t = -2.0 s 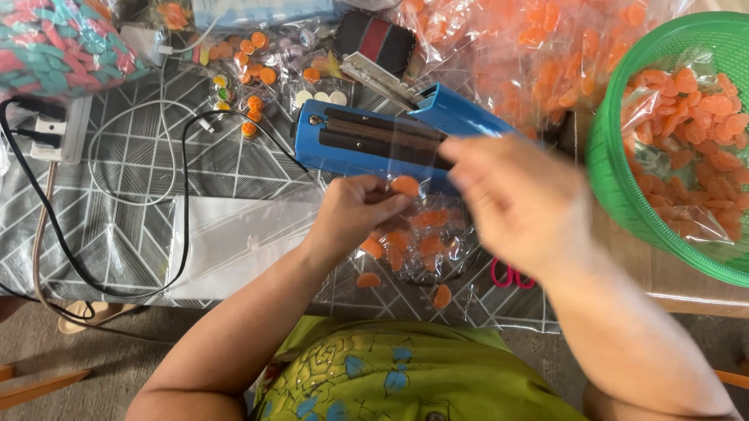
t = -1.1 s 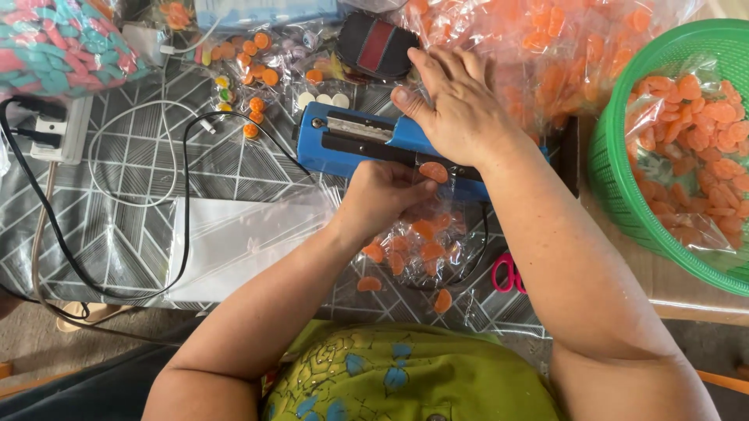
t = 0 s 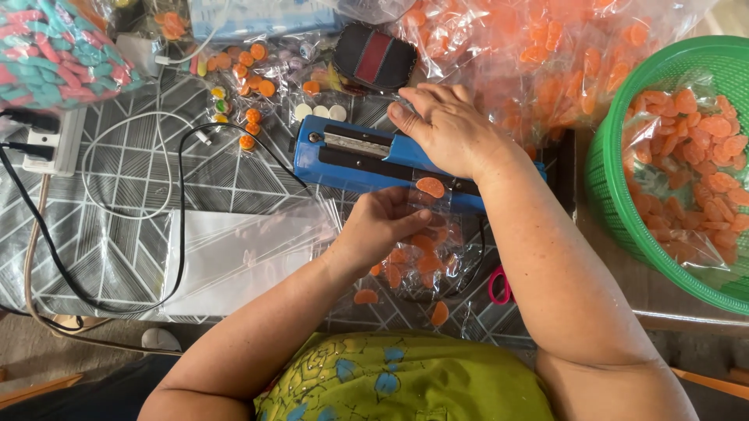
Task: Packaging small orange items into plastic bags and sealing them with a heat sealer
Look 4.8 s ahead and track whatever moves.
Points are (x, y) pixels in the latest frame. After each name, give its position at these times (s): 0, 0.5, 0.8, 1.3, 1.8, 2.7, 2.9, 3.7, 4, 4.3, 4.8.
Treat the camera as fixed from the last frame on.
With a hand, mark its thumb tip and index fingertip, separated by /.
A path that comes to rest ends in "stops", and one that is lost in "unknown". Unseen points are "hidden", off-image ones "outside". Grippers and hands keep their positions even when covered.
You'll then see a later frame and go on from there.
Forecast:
orange candy slice in clear wrapper: (431, 187) (431, 187) (430, 187) (431, 188) (429, 188) (430, 188) (437, 185) (424, 200) stops
left hand: (432, 214)/(433, 206) (430, 204)/(435, 202) (430, 205)/(434, 203) (431, 203)/(433, 204) (427, 196)/(431, 203) (435, 192)/(430, 193) (437, 196)/(434, 188) (423, 213)/(425, 207) (423, 218)/(423, 213) (423, 216)/(424, 212) (428, 220)/(425, 218)
right hand: (392, 104)/(403, 91) (389, 99)/(405, 101) (389, 101)/(405, 101) (391, 109)/(410, 97) (476, 136)/(474, 118) (470, 204)/(450, 164) (470, 205)/(450, 171) (472, 80)/(471, 31) (423, 88)/(429, 53) (410, 93)/(421, 73) (406, 97)/(410, 94)

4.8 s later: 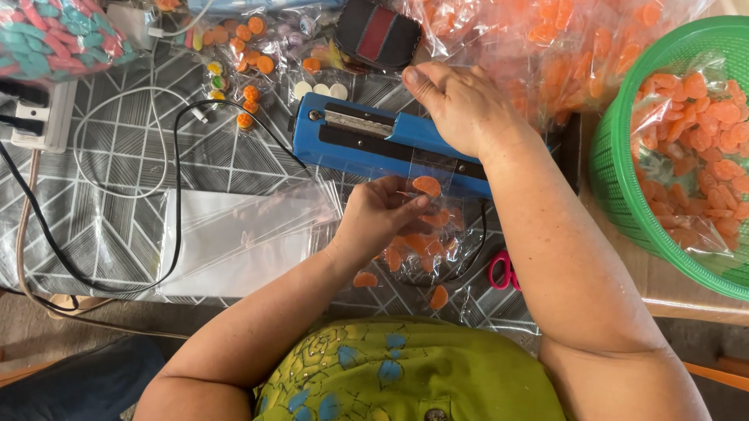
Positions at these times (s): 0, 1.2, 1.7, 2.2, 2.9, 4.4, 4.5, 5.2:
left hand: (429, 201)/(426, 199) (429, 198)/(430, 194) (435, 195)/(430, 192) (425, 192)/(431, 194) (434, 191)/(435, 198) (441, 200)/(442, 201) stops
right hand: (409, 70)/(413, 70) (408, 74)/(412, 78) (402, 74)/(418, 97) (489, 113)/(488, 93) (426, 77)/(417, 40) (397, 78)/(403, 71) stops

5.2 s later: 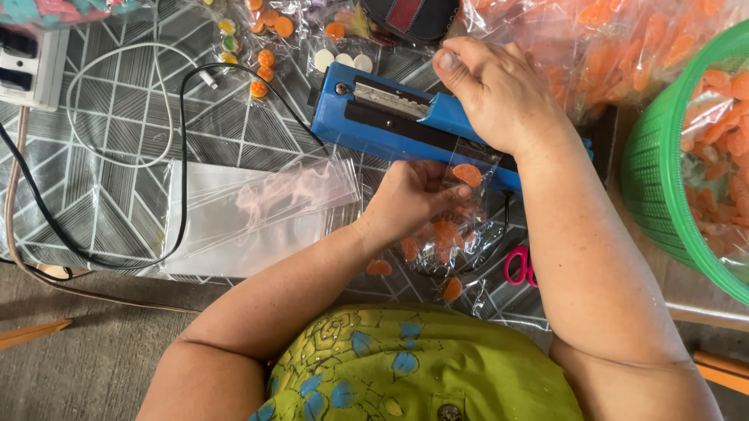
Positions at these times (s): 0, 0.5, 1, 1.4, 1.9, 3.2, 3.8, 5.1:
orange candy slice in clear wrapper: (467, 174) (466, 180) (468, 183) (458, 177) (486, 176) (465, 250) (465, 250) hidden
small clear plastic bag: hidden hidden hidden hidden hidden (479, 205) (492, 212) (507, 230)
left hand: (471, 193)/(469, 190) (470, 182)/(466, 193) (465, 185)/(458, 193) (461, 185)/(456, 190) (490, 178)/(486, 168) (496, 200)/(499, 204) (494, 214)/(492, 212) (512, 237)/(512, 213)
right hand: (441, 57)/(445, 46) (498, 39)/(492, 1) (513, 193)/(497, 149) (477, 167)/(459, 129) (514, 198)/(504, 173) (537, 184)/(604, 117) (718, 209)/(700, 182) (540, 231)/(540, 222)

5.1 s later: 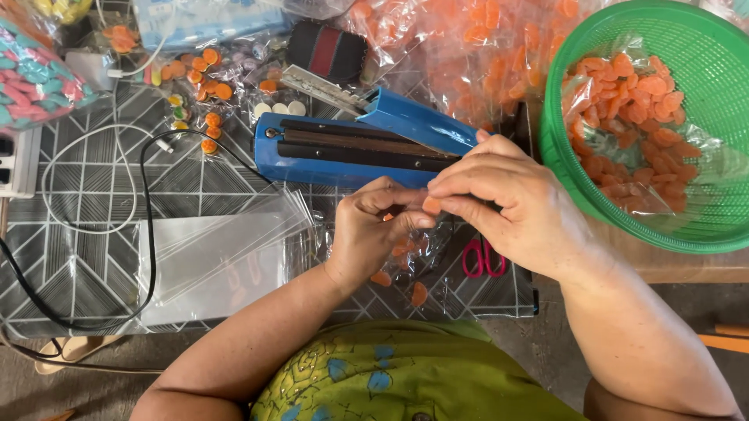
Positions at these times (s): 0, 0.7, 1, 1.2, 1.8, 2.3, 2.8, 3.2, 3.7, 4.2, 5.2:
small clear plastic bag: (419, 213) (406, 211) (399, 204) (396, 194) (391, 161) (388, 164) (389, 158) (390, 167) stops
orange candy slice: (432, 205) (413, 217) (399, 213) (398, 208) hidden hidden (395, 171) stops
left hand: (431, 220)/(429, 200) (412, 232)/(415, 219) (392, 199)/(395, 193) (380, 195)/(390, 198) (394, 185)/(393, 193) (389, 185)/(392, 189) (388, 181)/(398, 190) (389, 180)/(398, 185) (398, 201)/(402, 195) (397, 200)/(400, 195) (393, 192)/(399, 191)
right hand: (437, 205)/(434, 197) (414, 201)/(412, 165) (410, 196)/(423, 160) (414, 181)/(429, 158) (367, 227)/(370, 162) (359, 243)/(369, 149) (396, 58)/(386, 23) (344, 92)/(356, 63) (337, 87)/(354, 98) stops

